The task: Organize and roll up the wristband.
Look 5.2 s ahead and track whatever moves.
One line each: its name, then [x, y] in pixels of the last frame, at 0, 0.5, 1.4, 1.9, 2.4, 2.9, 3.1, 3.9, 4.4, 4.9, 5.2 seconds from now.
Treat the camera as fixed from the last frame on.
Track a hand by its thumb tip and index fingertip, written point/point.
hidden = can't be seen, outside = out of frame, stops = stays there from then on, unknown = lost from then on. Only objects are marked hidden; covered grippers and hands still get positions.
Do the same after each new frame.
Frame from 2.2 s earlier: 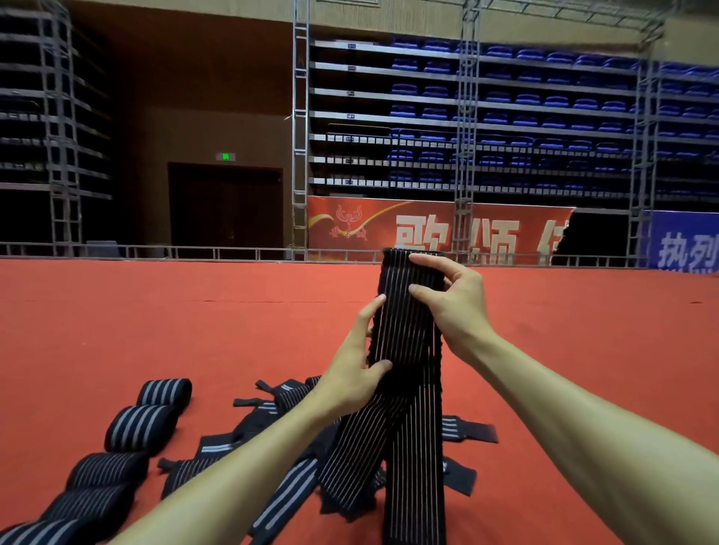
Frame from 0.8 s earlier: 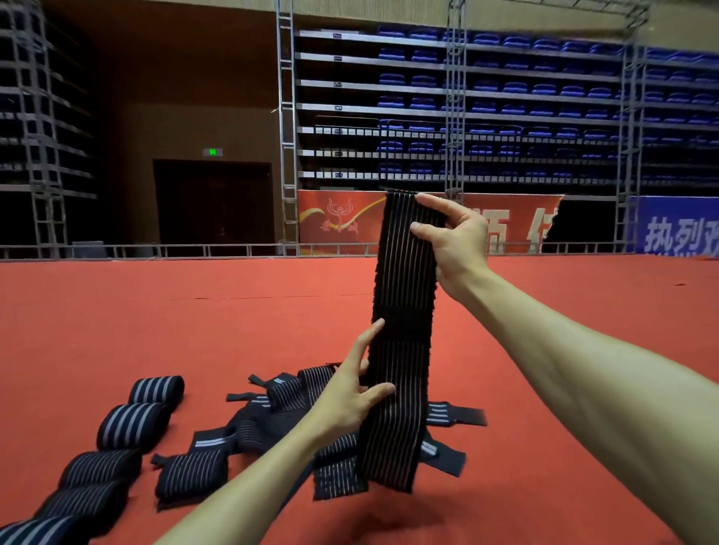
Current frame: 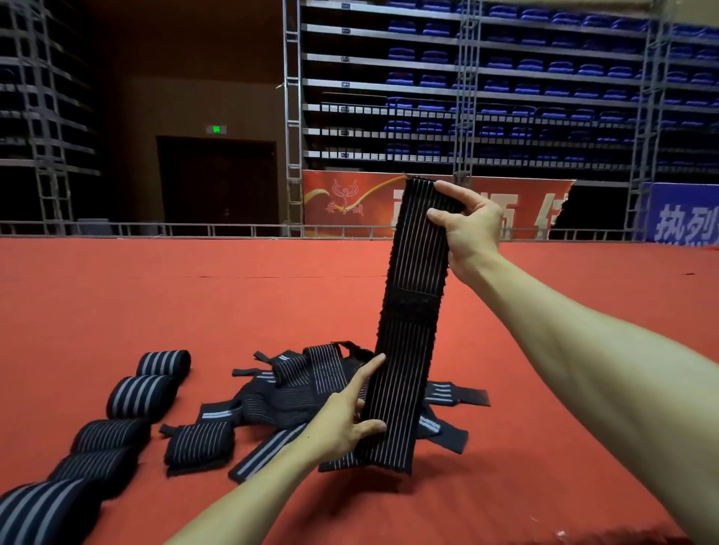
black pinstriped wrist wraps, stacked pair: [410, 312] [409, 316] [399, 330] [375, 392] [375, 411] [375, 409] [373, 411] [372, 405] stops
left hand: [387, 419]/[386, 349] [385, 425]/[384, 357] [373, 466]/[381, 380] [371, 514]/[365, 469] [362, 364]/[357, 348] [359, 359]/[361, 356] [358, 361]/[361, 357] [361, 359]/[365, 356] [362, 360]/[363, 350] [362, 367]/[364, 352] [364, 362]/[367, 358]
right hand: [422, 215]/[432, 185] [419, 221]/[427, 188] [411, 237]/[415, 206] [377, 293]/[373, 278] [376, 360]/[372, 350] [368, 363]/[368, 351] [368, 366]/[370, 358] [372, 359]/[370, 354] [375, 362]/[376, 346] [374, 367]/[376, 356] [372, 369]/[375, 361]

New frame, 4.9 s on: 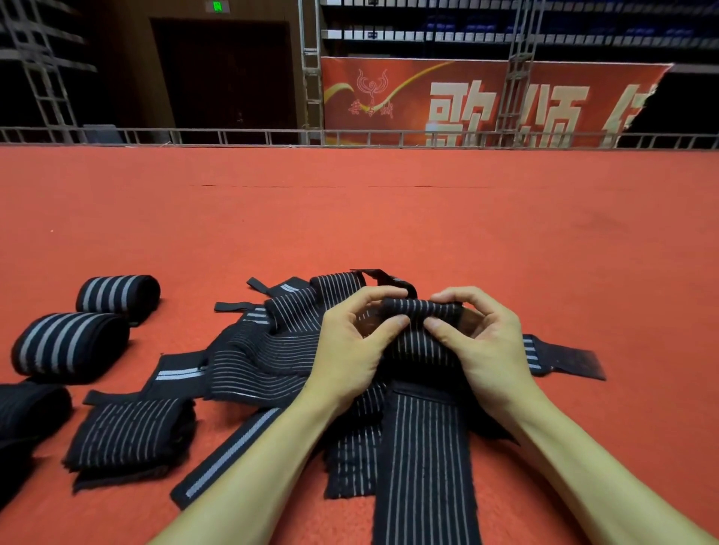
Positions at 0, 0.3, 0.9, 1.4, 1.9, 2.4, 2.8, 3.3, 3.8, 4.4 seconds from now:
black pinstriped wrist wraps, stacked pair: [422, 388] [422, 386] [423, 387] [420, 389] [423, 383] [421, 378] [417, 365] [418, 355] [417, 351] [415, 339]
left hand: [405, 319]/[410, 294] [408, 312]/[414, 305] [414, 320]/[413, 287] [388, 325]/[404, 304] [406, 309]/[413, 291] [405, 319]/[407, 287] [396, 327]/[411, 306] [414, 318]/[414, 294] [410, 331]/[404, 289] [407, 333]/[410, 308]
right hand: [424, 320]/[431, 303] [421, 322]/[431, 313] [425, 315]/[433, 290] [418, 312]/[419, 295] [425, 317]/[437, 291] [422, 319]/[435, 288] [412, 315]/[428, 295] [413, 320]/[437, 289] [416, 314]/[424, 301] [420, 319]/[420, 300]

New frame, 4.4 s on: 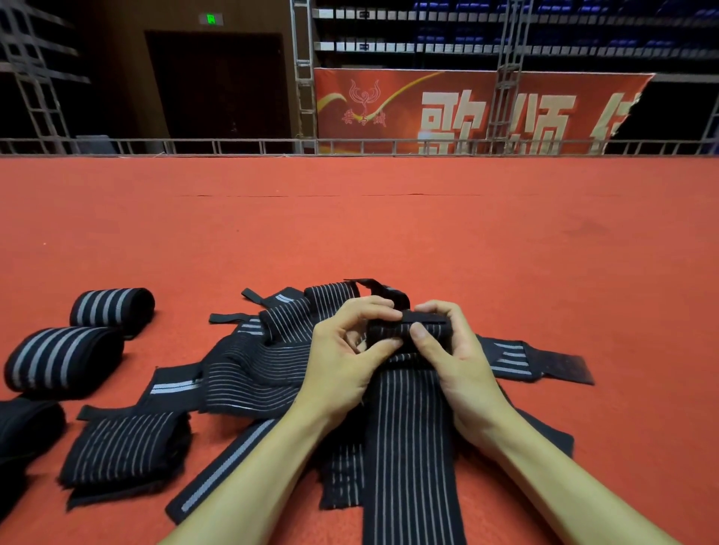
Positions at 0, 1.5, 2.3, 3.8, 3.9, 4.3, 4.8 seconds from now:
black pinstriped wrist wraps, stacked pair: [408, 348] [410, 345] [408, 341] [409, 337] [409, 337] [406, 333] [407, 339]
left hand: [400, 342]/[402, 318] [403, 350]/[401, 301] [405, 334]/[409, 309] [396, 355]/[398, 320] [399, 355]/[399, 317] [401, 326]/[393, 299] [398, 329]/[394, 308]

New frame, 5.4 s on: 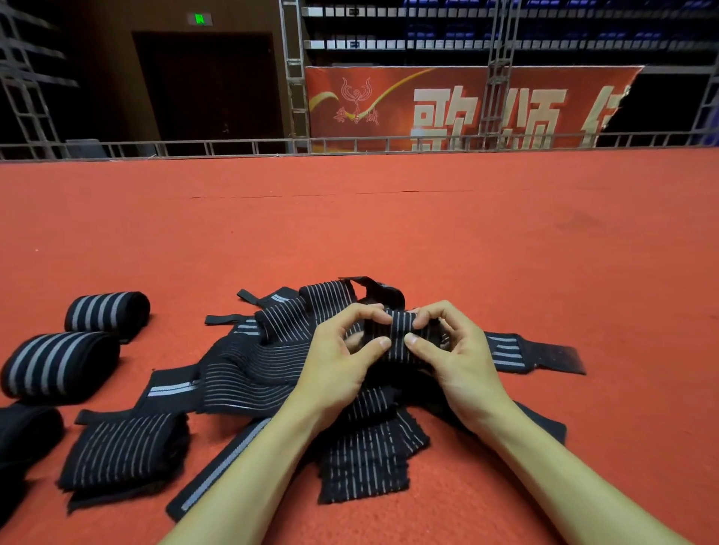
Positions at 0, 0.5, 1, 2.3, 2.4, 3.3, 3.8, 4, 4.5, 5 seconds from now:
black pinstriped wrist wraps, stacked pair: [400, 337] [400, 343] [181, 504] outside outside outside stops
black pinstriped wrist wrap with frayed edges: [327, 302] [327, 302] [327, 302] [327, 302] [327, 302] [358, 372] [356, 366] [344, 361] [325, 348] [409, 386]
left hand: [387, 341]/[392, 325] [386, 353]/[392, 329] [214, 466]/[216, 438] outside/[90, 516] outside/[96, 506] [352, 390]/[384, 357] [355, 370]/[362, 348] [347, 353]/[351, 334] [336, 310]/[346, 312] [343, 392]/[410, 346]
right hand: [405, 337]/[416, 332] [411, 346]/[403, 342] [245, 456]/[235, 442] outside/[89, 523] outside/[98, 510] [361, 402]/[376, 387] [363, 399]/[374, 383] [351, 392]/[356, 370] [398, 323]/[379, 323] [526, 353]/[503, 336]

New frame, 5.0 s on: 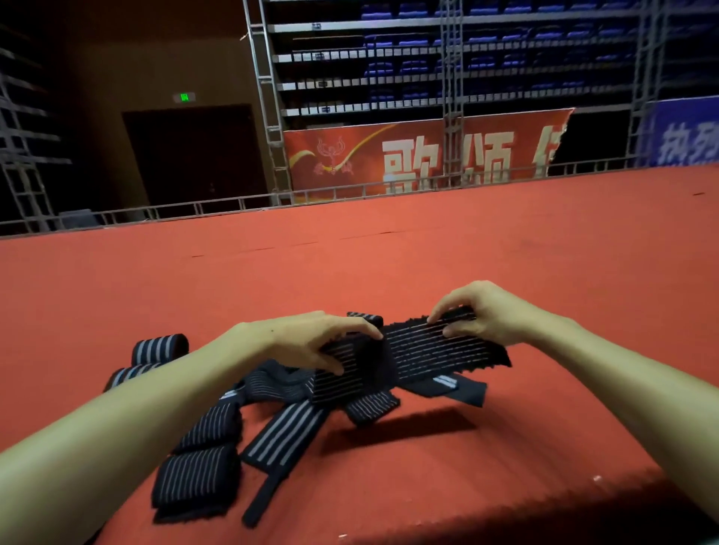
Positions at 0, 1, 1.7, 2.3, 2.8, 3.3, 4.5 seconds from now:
black pinstriped wrist wrap with frayed edges: [380, 361] [438, 415] [413, 410] [381, 400] [375, 398] [366, 392] [461, 347]
left hand: [341, 367]/[377, 336] [356, 427]/[379, 408] [399, 387]/[409, 363] [349, 331]/[359, 322] [355, 343]/[373, 332] [355, 312]/[361, 280] [430, 419]/[439, 369]
right hand: [442, 332]/[427, 324] [491, 375]/[479, 365] [395, 343]/[393, 336] [372, 341]/[372, 304] [389, 322]/[394, 316] [379, 317]/[375, 281] [469, 249]/[476, 204]

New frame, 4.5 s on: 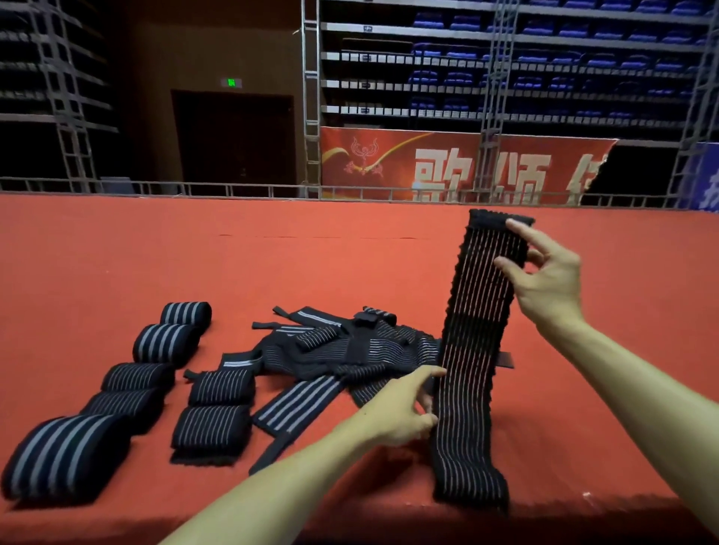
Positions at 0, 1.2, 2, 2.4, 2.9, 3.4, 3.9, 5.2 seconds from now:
black pinstriped wrist wrap with frayed edges: [472, 346] [463, 392] [459, 396] [461, 396] [462, 398] [463, 398] [468, 390] [434, 273]
black pinstriped wrist wrap: [355, 348] [355, 348] [355, 348] [355, 348] [355, 346] [353, 351] [352, 350] [378, 274]
left hand: [432, 413]/[447, 367] [432, 351]/[428, 335] [429, 355]/[431, 331] [428, 359]/[431, 348] [421, 346]/[421, 341] [412, 342]/[410, 338] [399, 312]/[391, 308] [394, 136]/[389, 135]
right hand: [493, 257]/[506, 215] [506, 351]/[514, 328] [493, 369]/[497, 332] [496, 366]/[501, 334] [498, 368]/[501, 337] [493, 382]/[493, 351] [497, 361]/[504, 328] [430, 140]/[428, 127]

